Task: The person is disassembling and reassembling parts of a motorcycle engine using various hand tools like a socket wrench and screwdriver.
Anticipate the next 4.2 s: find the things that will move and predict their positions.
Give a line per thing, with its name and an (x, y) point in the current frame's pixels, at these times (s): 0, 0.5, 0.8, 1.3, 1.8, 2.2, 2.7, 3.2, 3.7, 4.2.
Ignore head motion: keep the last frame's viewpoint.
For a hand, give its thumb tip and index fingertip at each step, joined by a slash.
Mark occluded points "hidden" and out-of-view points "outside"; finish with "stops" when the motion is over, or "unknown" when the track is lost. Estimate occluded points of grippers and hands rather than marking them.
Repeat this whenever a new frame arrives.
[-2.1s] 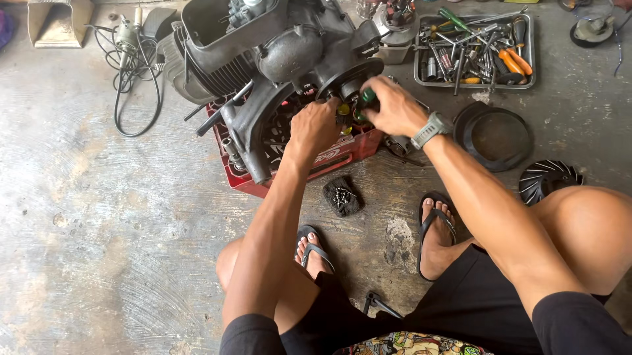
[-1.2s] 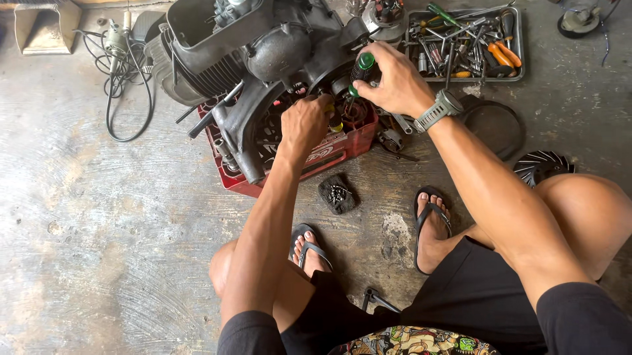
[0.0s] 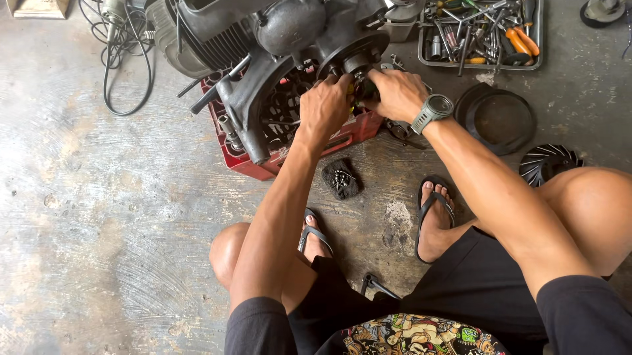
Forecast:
metal socket tool: hidden hidden hidden hidden hidden hidden (223, 131) (240, 117) (365, 123) (357, 126)
left hand: (350, 99)/(350, 83) (350, 103)/(349, 80) (350, 103)/(348, 79) (348, 105)/(347, 78) (332, 97)/(323, 67) (210, 142)/(212, 113) (218, 124)/(210, 115) (237, 107)/(223, 94) (374, 134)/(363, 116) (349, 131)/(349, 124)
right hand: (367, 104)/(371, 83) (366, 111)/(369, 89) (363, 109)/(364, 86) (364, 105)/(362, 78) (360, 81)/(359, 59) (335, 76)/(325, 63) (315, 88)/(305, 79) (297, 107)/(285, 91) (388, 108)/(379, 92) (381, 114)/(380, 126)

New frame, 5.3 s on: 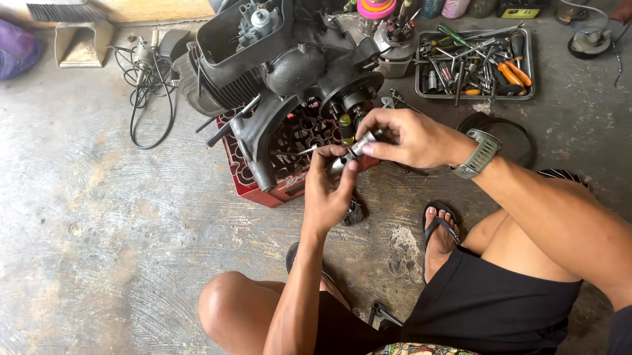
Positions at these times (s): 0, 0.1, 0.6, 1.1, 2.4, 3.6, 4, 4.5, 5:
metal socket tool: (354, 152) (354, 154) (360, 153) (358, 150) (361, 144) (360, 140) (354, 146) (341, 130) (348, 167)
left hand: (351, 166)/(345, 155) (353, 164)/(345, 152) (362, 164)/(354, 153) (355, 161)/(354, 154) (353, 157)/(356, 154) (354, 157)/(352, 146) (354, 157)/(349, 147) (337, 143)/(334, 133) (345, 180)/(339, 167)
right hand: (363, 149)/(358, 140) (360, 144)/(356, 137) (367, 149)/(365, 140) (367, 138)/(369, 141) (367, 133)/(366, 131) (371, 140)/(355, 115) (372, 133)/(368, 133) (360, 125)/(347, 112) (368, 171)/(360, 160)

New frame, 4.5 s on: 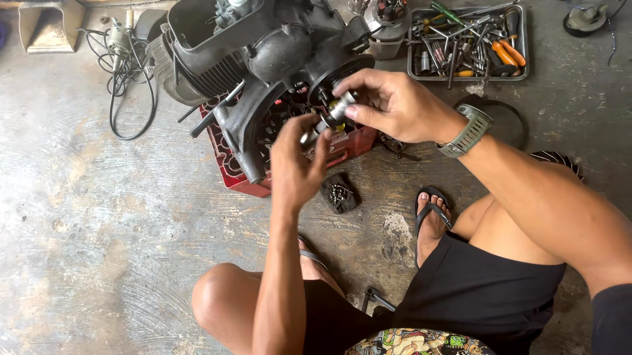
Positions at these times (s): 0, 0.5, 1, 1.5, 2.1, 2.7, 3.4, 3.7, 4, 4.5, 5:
yellow and black screwdriver: (337, 114) (337, 114) (337, 114) (337, 114) (337, 114) (337, 114) (337, 114) (337, 114) (333, 116) (330, 50) (320, 58)
metal socket tool: (329, 117) (338, 154) (366, 161) (365, 179) (357, 179) (350, 191) stops
left hand: (326, 131)/(322, 120) (335, 169)/(329, 155) (358, 158)/(345, 153) (350, 183)/(351, 181) (345, 181)/(346, 183) (316, 127)/(318, 119) (304, 132)/(303, 131) (302, 122)/(299, 128) (306, 125)/(299, 127) (305, 113)/(303, 124) (305, 131)/(306, 131)
right hand: (349, 111)/(335, 97) (358, 159)/(350, 147) (379, 174)/(382, 170) (368, 193)/(372, 195) (360, 187)/(367, 186) (333, 105)/(326, 84) (321, 102)/(326, 85) (347, 115)/(346, 85) (322, 120)/(331, 105) (324, 36)/(327, 12) (301, 78)/(295, 40)

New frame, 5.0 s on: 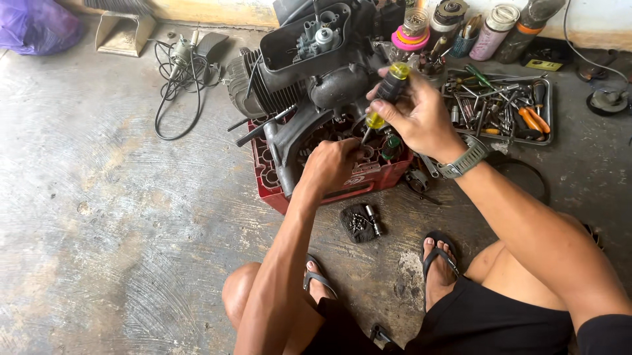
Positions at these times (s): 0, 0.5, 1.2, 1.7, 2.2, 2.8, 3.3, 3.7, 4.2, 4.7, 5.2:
yellow and black screwdriver: (387, 94) (382, 80) (388, 53) (375, 52) (367, 54) (368, 29) (361, 1) outside outside outside outside
left hand: (358, 152)/(358, 152) (346, 140)/(350, 133) (352, 107)/(354, 100) (340, 105)/(342, 98) (332, 112)/(335, 105) (331, 93)/(334, 85) (329, 85)/(329, 74) (319, 47)/(318, 41) (316, 34)/(315, 23) (323, 32)/(319, 29) (314, 28)/(316, 23)
right hand: (376, 105)/(378, 76) (365, 89)/(372, 61) (377, 51)/(385, 19) (356, 47)/(364, 16) (343, 58)/(353, 28) (346, 31)/outside (345, 14)/outside outside outside outside outside

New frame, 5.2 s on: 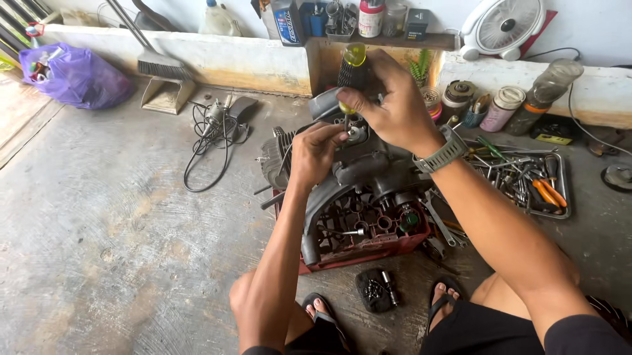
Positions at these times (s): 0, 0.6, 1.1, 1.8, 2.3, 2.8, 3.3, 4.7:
yellow and black screwdriver: (352, 77) (339, 84) (338, 78) (351, 84) (333, 77) (346, 81) (343, 85) (342, 85)
right hand: (338, 95)/(343, 66) (332, 104)/(331, 63) (325, 92)/(328, 73) (325, 82)/(328, 94) (309, 95)/(320, 76) (335, 124)/(341, 97) (339, 116)/(341, 100) (328, 112)/(319, 94)

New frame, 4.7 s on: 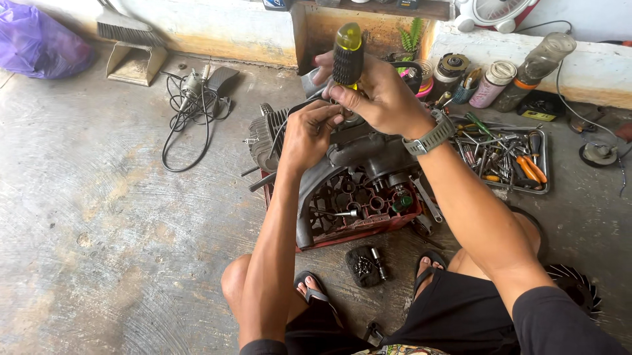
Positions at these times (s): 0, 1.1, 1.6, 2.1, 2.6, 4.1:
yellow and black screwdriver: (348, 59) (361, 35) (362, 40) (380, 34) (340, 47) (341, 30)
left hand: (340, 116)/(345, 115) (352, 104)/(356, 98) (348, 107)/(352, 108) (352, 106)/(352, 106) (349, 108)/(352, 104) (351, 104)/(337, 113)
right hand: (332, 91)/(321, 69) (339, 62)/(341, 33) (334, 49)/(341, 70) (345, 61)/(345, 61) (327, 79)/(337, 67) (349, 66)/(335, 58)

